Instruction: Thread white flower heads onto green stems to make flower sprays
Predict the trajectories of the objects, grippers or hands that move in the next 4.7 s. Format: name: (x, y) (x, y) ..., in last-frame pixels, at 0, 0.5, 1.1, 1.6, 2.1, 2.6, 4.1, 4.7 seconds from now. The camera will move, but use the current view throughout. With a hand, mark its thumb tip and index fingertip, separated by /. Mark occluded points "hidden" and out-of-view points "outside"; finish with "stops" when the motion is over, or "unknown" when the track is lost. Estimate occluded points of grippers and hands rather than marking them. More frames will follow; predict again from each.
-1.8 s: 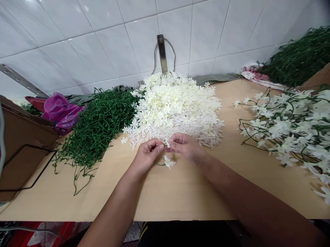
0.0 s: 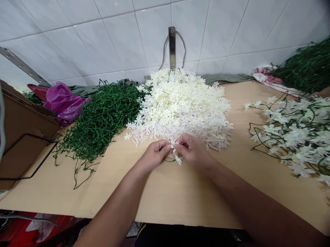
right hand: (174, 146)/(178, 148) (171, 150)/(177, 151) (169, 152)/(176, 153) (171, 146)/(176, 148) (169, 150)/(174, 147) (172, 144)/(175, 149) (171, 141)/(175, 147) (176, 141)/(176, 141)

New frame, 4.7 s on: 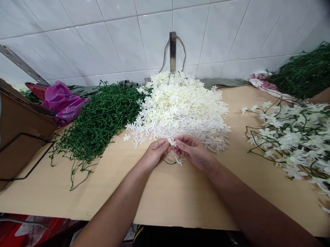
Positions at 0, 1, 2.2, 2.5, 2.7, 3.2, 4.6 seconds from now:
left hand: (172, 141)/(169, 151) (171, 145)/(173, 151) (173, 143)/(170, 152) (174, 145)/(169, 154) (174, 143)/(170, 153) (173, 143)/(170, 153) (164, 145)/(167, 148)
right hand: (176, 142)/(175, 142) (175, 145)/(178, 143) (174, 146)/(178, 149) (173, 149)/(177, 153) (172, 146)/(177, 148) (175, 147)/(174, 146) (208, 141)/(207, 137)

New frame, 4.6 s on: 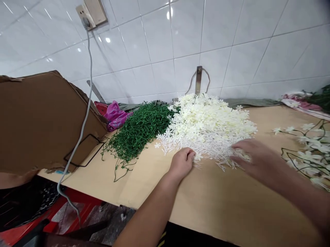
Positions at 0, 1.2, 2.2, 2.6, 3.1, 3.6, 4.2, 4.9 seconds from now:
left hand: (193, 154)/(195, 157) (196, 149)/(195, 149) (189, 145)/(190, 150) (179, 137)/(179, 134) (179, 132)/(178, 133) (200, 147)/(198, 144) (203, 151)/(199, 148) (202, 148)/(198, 150)
right hand: (238, 154)/(236, 151) (199, 151)/(198, 156) (201, 150)/(200, 152) (202, 150)/(201, 152) (202, 149)/(201, 150) (205, 148)/(205, 149) (205, 150)/(202, 152) (199, 150)/(201, 148)

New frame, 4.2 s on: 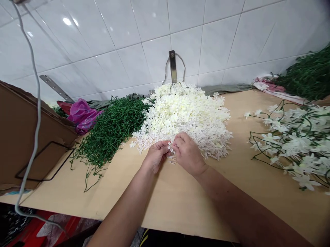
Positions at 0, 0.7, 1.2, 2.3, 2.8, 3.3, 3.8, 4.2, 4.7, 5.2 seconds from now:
white flower head: (172, 152) (168, 153) (166, 155) (163, 157) (166, 154) (165, 154) (170, 152) (169, 152) stops
curved green stem: hidden hidden hidden (162, 139) (166, 140) (163, 140) (166, 157) (166, 157) (164, 158) (165, 160)
left hand: (173, 147)/(170, 144) (169, 146)/(168, 147) (123, 137)/(120, 134) (160, 143)/(158, 143) (167, 145)/(166, 145) (162, 140)/(167, 144) (167, 150)/(162, 158) (164, 149)/(161, 157) (165, 150)/(161, 158) (167, 151)/(163, 160)
right hand: (175, 145)/(173, 148) (169, 147)/(173, 144) (169, 146)/(173, 149) (161, 153)/(165, 154) (165, 151)/(168, 152) (163, 154)/(168, 154) (168, 147)/(172, 148) (168, 148)/(172, 149) (165, 150)/(171, 150) (165, 154)/(170, 154)

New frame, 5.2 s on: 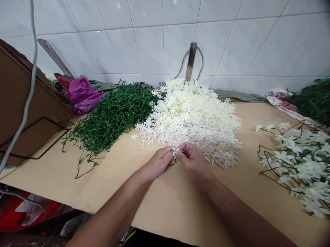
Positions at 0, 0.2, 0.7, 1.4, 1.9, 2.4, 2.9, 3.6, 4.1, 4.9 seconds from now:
curved green stem: (173, 161) (175, 161) (174, 155) (177, 160) (177, 160) (172, 168) (173, 168) (160, 156) hidden hidden
white flower head: hidden hidden hidden hidden hidden hidden hidden (175, 152) (180, 150) (178, 144)
left hand: (176, 152)/(170, 160) (176, 149)/(170, 158) (173, 146)/(170, 155) (179, 145)/(173, 156) (179, 145)/(175, 156) (177, 147)/(174, 156) (177, 148)/(170, 156) (162, 147)/(162, 155) (177, 153)/(178, 150) (175, 142)/(173, 145)
right hand: (174, 154)/(179, 155) (174, 152)/(179, 152) (172, 152)/(178, 148) (177, 148)/(181, 152) (178, 147)/(182, 150) (177, 150)/(182, 152) (176, 150)/(180, 152) (181, 152)/(180, 153) (184, 147)/(183, 149) (184, 145)/(182, 146)

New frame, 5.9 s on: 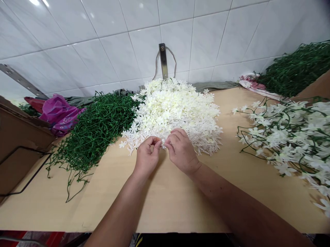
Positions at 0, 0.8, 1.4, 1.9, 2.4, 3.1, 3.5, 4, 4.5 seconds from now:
curved green stem: hidden hidden hidden (148, 154) (149, 152) (138, 138) (164, 153) stops
white flower head: (163, 143) (163, 144) (163, 146) (171, 150) (169, 150) (176, 149) (166, 146) (164, 146) (163, 148)
left hand: (160, 142)/(161, 145) (160, 140)/(162, 139) (163, 144)/(163, 145) (146, 157)/(148, 156) (147, 150)/(148, 152) (141, 134)/(139, 137) (164, 146)/(161, 151) (162, 147)/(161, 152) (164, 147)/(159, 153)
right hand: (169, 142)/(167, 147) (166, 141)/(168, 144) (162, 142)/(166, 142) (167, 139)/(170, 140) (164, 144)/(168, 146) (170, 136)/(173, 139) (164, 144)/(168, 149) (163, 146)/(167, 148) (164, 148)/(167, 150)

